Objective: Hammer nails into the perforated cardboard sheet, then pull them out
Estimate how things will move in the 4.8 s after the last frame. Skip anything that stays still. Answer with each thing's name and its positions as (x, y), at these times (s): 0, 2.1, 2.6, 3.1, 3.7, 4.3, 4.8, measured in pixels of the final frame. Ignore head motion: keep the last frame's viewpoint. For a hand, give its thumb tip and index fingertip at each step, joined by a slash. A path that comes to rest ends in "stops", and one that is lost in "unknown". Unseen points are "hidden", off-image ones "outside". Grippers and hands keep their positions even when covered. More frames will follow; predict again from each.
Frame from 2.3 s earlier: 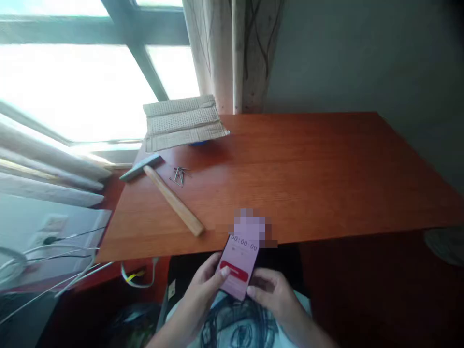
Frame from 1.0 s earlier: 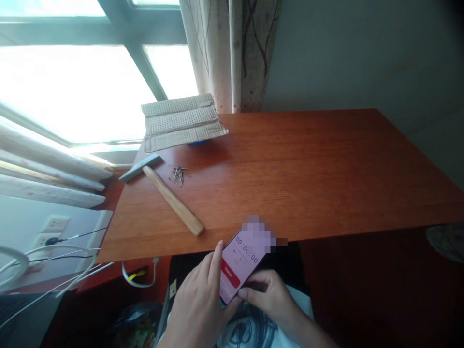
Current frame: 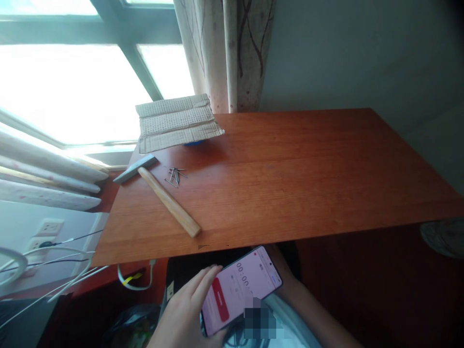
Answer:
right hand: (251, 260)/(246, 250) (257, 259)/(248, 250) (256, 246)/(245, 244) (254, 194)/(248, 194) (237, 167)/(242, 175) (238, 166)/(237, 169) (177, 219)/(190, 199)

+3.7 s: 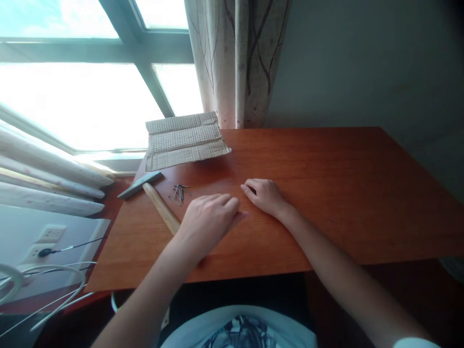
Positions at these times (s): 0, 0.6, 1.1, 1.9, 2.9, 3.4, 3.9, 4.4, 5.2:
wooden-handled hammer: (163, 210) (163, 210) (163, 210) (159, 206) (307, 173) (303, 173) (302, 173) (300, 172) (297, 160)
left hand: (245, 211)/(231, 217) (230, 186)/(229, 189) (171, 204)/(170, 196) (171, 236)/(174, 234) (199, 222)/(204, 221) (198, 221)/(204, 220) (199, 220)/(204, 220) (199, 220)/(204, 220) (207, 148)/(202, 143)
right hand: (242, 186)/(247, 193) (244, 185)/(242, 187) (180, 243)/(194, 219) (194, 233)/(191, 222) (312, 197)/(312, 200) (307, 194)/(307, 195) (306, 192)/(307, 192) (305, 191)/(306, 190) (322, 195)/(330, 182)

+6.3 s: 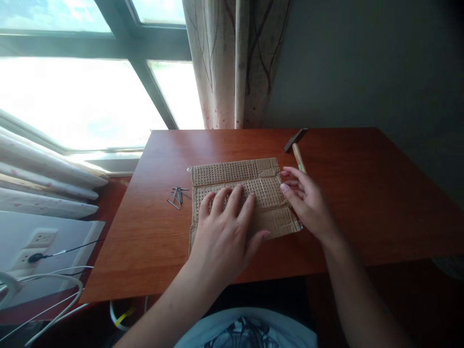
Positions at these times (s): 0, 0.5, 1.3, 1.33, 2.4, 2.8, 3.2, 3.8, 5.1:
perforated cardboard sheet: (241, 201) (245, 203) (247, 221) (247, 221) (238, 204) (238, 203) (237, 202) (239, 201) (243, 211)
left hand: (265, 229)/(255, 197) (214, 192)/(205, 165) (200, 196)/(192, 178) (200, 196)/(192, 179) (202, 176)/(198, 164) (199, 176)/(192, 161) (230, 192)/(237, 173) (248, 197)/(254, 180) (246, 171)/(246, 174)
right hand: (282, 187)/(283, 170) (286, 179)/(285, 169) (282, 185)/(280, 176) (282, 185)/(280, 177) (280, 181)/(278, 173) (279, 182)/(277, 174) (279, 183)/(276, 174) (281, 178)/(277, 164) (263, 183)/(253, 172)

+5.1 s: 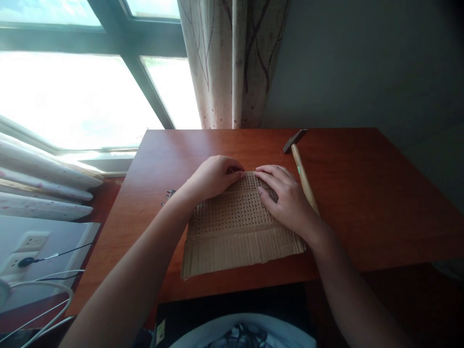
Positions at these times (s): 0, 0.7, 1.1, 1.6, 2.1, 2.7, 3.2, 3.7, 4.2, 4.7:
perforated cardboard sheet: (241, 217) (242, 218) (241, 216) (240, 207) stops
left hand: (244, 174)/(244, 177) (242, 173)/(243, 175) (240, 177)/(242, 172) (164, 203)/(159, 202) (166, 203)/(165, 202) (169, 193)/(166, 198) (169, 205)/(163, 217) (184, 193)/(168, 203) (173, 198)/(169, 199) (173, 194)/(178, 192)
right hand: (261, 188)/(251, 176) (267, 193)/(257, 184) (266, 196)/(254, 185) (267, 196)/(254, 186) (267, 196)/(255, 185) (268, 196)/(256, 185) (267, 196)/(256, 184) stops

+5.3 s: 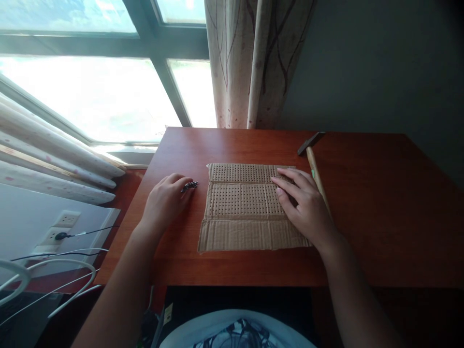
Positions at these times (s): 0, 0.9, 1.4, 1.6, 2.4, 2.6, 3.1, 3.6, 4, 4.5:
left hand: (192, 188)/(192, 183) (219, 180)/(225, 181) (191, 195)/(192, 196) (188, 193)/(188, 194) (199, 185)/(196, 174) (201, 179)/(197, 168) (195, 176)/(193, 166) (190, 176)/(185, 167) (186, 194)/(186, 193) (189, 192)/(188, 194)

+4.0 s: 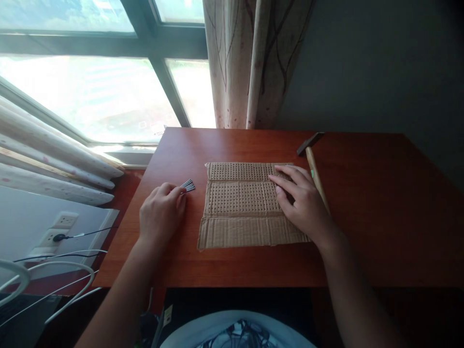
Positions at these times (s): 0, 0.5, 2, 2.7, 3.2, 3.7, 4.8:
left hand: (185, 195)/(185, 193) (189, 192)/(187, 195) (268, 157)/(271, 158) (269, 157)/(271, 156) (270, 158)/(272, 159) stops
right hand: (280, 189)/(266, 177) (279, 188)/(267, 177) (281, 187)/(269, 177) (281, 186)/(269, 176) (281, 188)/(267, 176) (306, 176)/(302, 161) (309, 178)/(316, 168)

